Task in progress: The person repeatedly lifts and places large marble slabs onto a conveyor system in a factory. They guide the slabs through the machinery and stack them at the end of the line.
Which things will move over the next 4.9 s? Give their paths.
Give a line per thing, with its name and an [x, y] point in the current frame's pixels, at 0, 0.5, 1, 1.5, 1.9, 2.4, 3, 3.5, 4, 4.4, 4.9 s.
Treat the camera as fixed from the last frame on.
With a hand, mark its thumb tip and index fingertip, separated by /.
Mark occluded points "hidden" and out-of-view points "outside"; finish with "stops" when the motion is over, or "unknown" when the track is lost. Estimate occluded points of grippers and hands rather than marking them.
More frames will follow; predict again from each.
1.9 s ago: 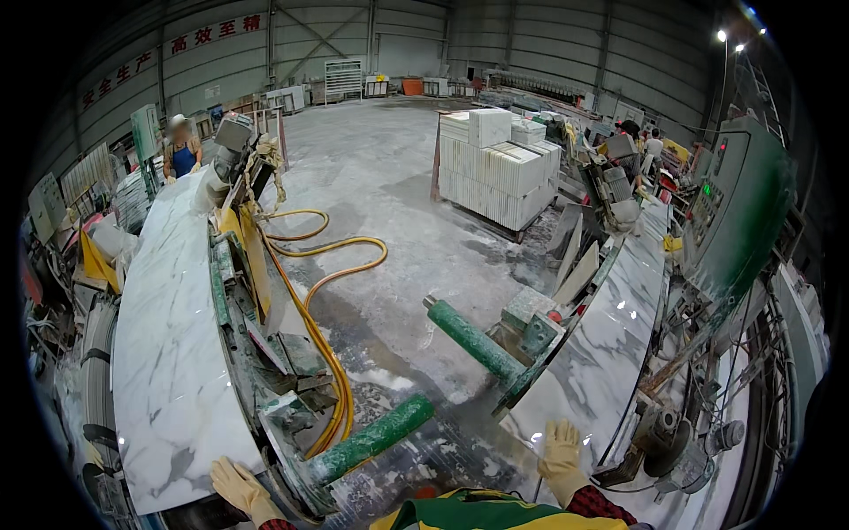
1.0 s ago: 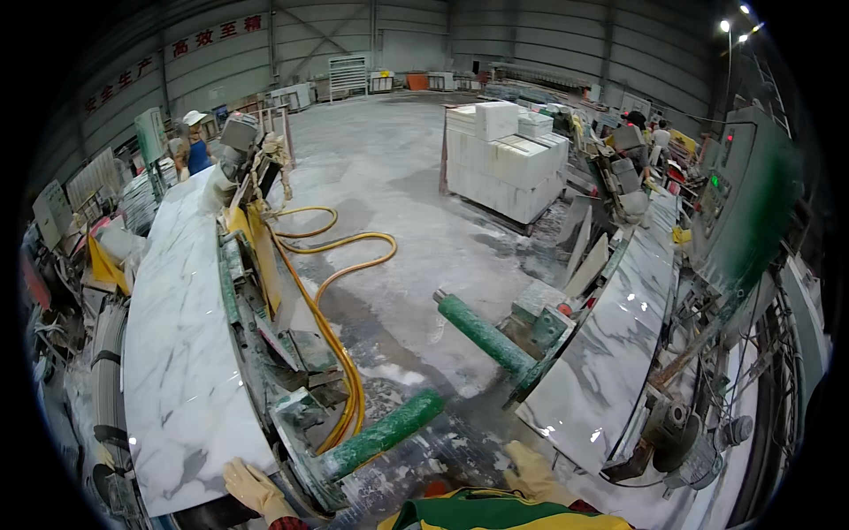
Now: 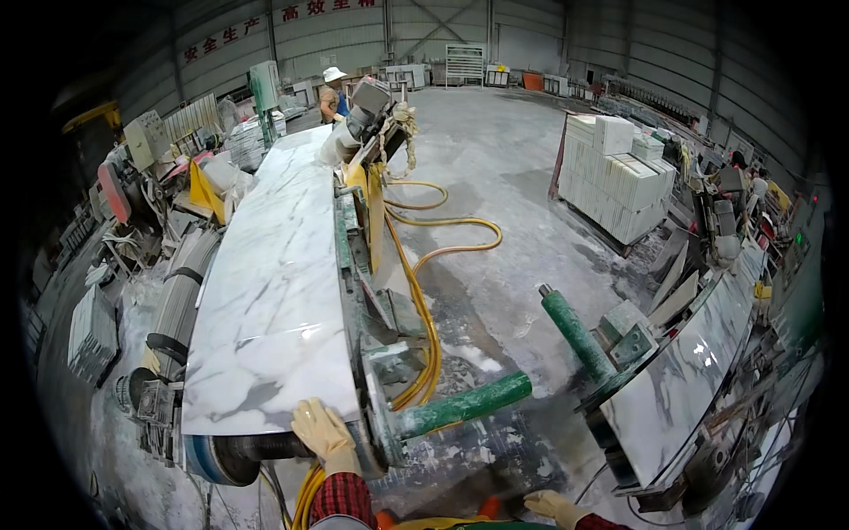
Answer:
left hand: [331, 410]/[317, 401] [295, 436]/[287, 421] [240, 442]/[231, 426] [226, 430]/[219, 414] [219, 406]/[214, 389] [220, 393]/[211, 376] [217, 393]/[209, 377] stops
right hand: [523, 505]/[522, 501] [444, 491]/[439, 490] [330, 422]/[333, 403] [325, 393]/[327, 372] [329, 391]/[329, 372] [331, 379]/[329, 361] [332, 381]/[331, 363] [331, 383]/[332, 365] stops

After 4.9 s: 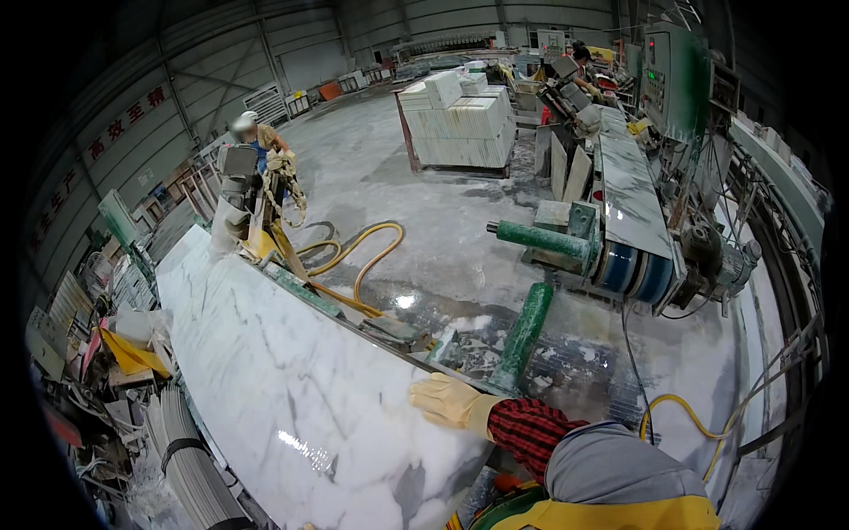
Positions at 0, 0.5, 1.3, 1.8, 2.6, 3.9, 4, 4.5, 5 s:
white marble slab with bold grey patches: [395, 470] [394, 473] [398, 478] [394, 484] [400, 483] [410, 488] stops
left hand: outside/[309, 527] outside/[309, 527] outside outside outside outside stops

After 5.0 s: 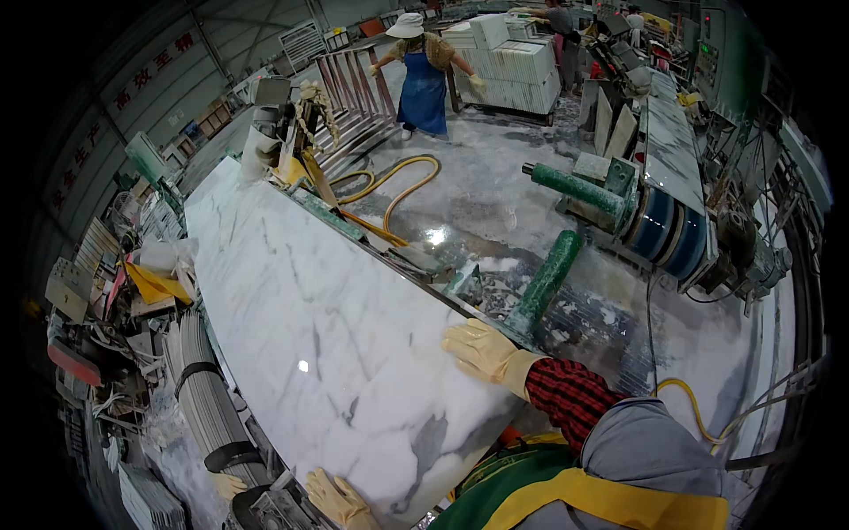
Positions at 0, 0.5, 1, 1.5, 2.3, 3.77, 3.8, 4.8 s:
white marble slab with bold grey patches: [415, 423] [421, 423] [429, 422] [424, 423] [476, 377] [660, 273] [662, 271] [664, 245]
left hand: [336, 482]/[318, 472] [339, 482]/[320, 473] [336, 486]/[319, 478] [346, 450]/[324, 435] [353, 449]/[329, 437] [623, 266]/[609, 277] [623, 265]/[609, 275] [626, 245]/[615, 254]
right hand: [459, 363]/[448, 345] [483, 366]/[472, 348] [505, 447]/[512, 447] [489, 431]/[494, 445] [515, 430]/[506, 415] [694, 283]/[688, 289] [695, 289]/[688, 294] [684, 307]/[679, 311]

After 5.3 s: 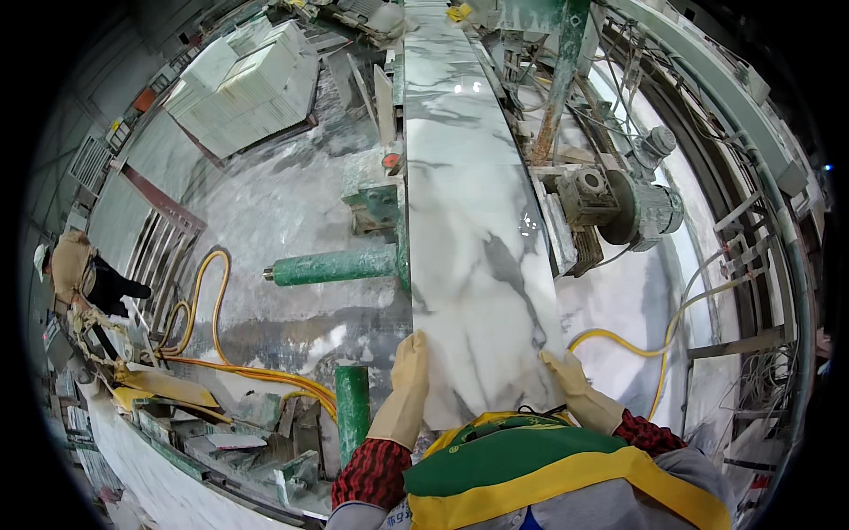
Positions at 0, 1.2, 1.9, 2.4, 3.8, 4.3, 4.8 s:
white marble slab with bold grey patches: [478, 281] [478, 269] [484, 260] [475, 266] [468, 254] [469, 250] [472, 237]
left hand: [419, 333]/[413, 335] [432, 383]/[447, 382] [442, 361]/[452, 364] [289, 509]/[276, 509] outside stops
right hand: [542, 354]/[540, 353] [538, 337]/[536, 335] [501, 366]/[486, 344] [499, 355]/[485, 333] [506, 343]/[484, 315] [501, 332]/[482, 312] [493, 328]/[475, 307]

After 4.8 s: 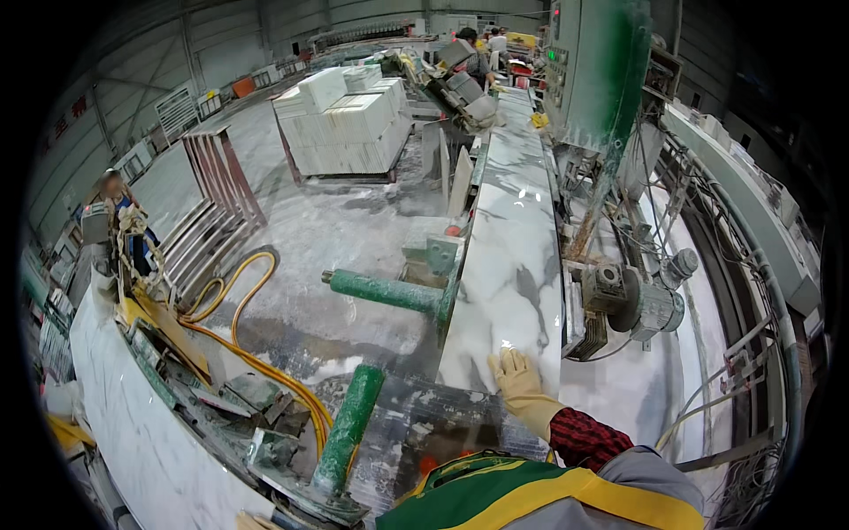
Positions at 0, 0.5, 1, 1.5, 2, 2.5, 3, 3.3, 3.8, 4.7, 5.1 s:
white marble slab with thin veins: [186, 490] [184, 485] [184, 485] [184, 486] [189, 491] [199, 506] [197, 507] [199, 509] outside outside outside
left hand: [257, 516]/[245, 514] [258, 517]/[245, 514] [260, 519]/[246, 516] [262, 522]/[250, 518] [264, 524]/[253, 521] [267, 525]/[254, 522] [269, 526]/[254, 521] [271, 527]/[257, 523] [280, 526]/[264, 520] outside outside
right hand: [501, 378]/[492, 356] [501, 375]/[491, 353] [502, 372]/[492, 348] [503, 366]/[494, 343] [505, 364]/[495, 339] [506, 362]/[496, 335] [468, 364]/[466, 342] [469, 354]/[463, 342] [546, 358]/[540, 346] [363, 525]/[350, 516] outside/[269, 520]

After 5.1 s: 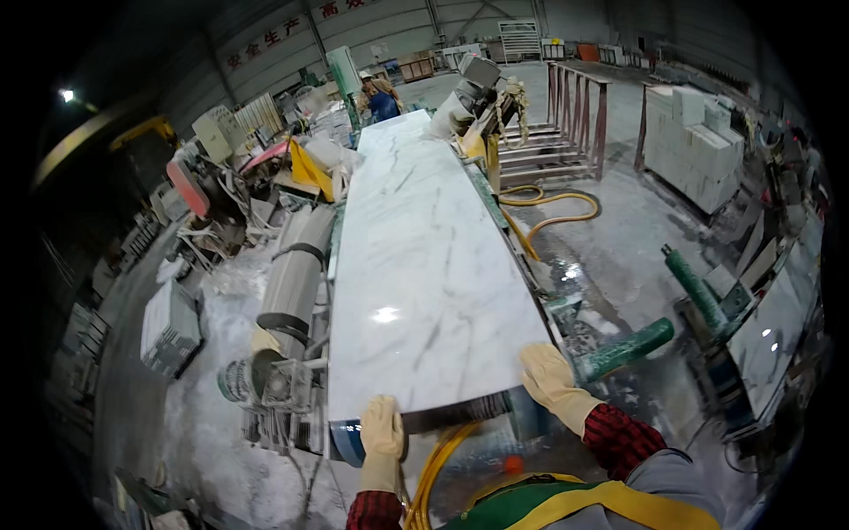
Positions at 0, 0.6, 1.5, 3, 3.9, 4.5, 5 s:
white marble slab with thin veins: [438, 355] [441, 353] [433, 358] [458, 359] stops
left hand: [396, 415]/[389, 399] [383, 386]/[366, 367] [382, 349]/[370, 332] [368, 356]/[370, 336] [368, 357]/[370, 338] stops

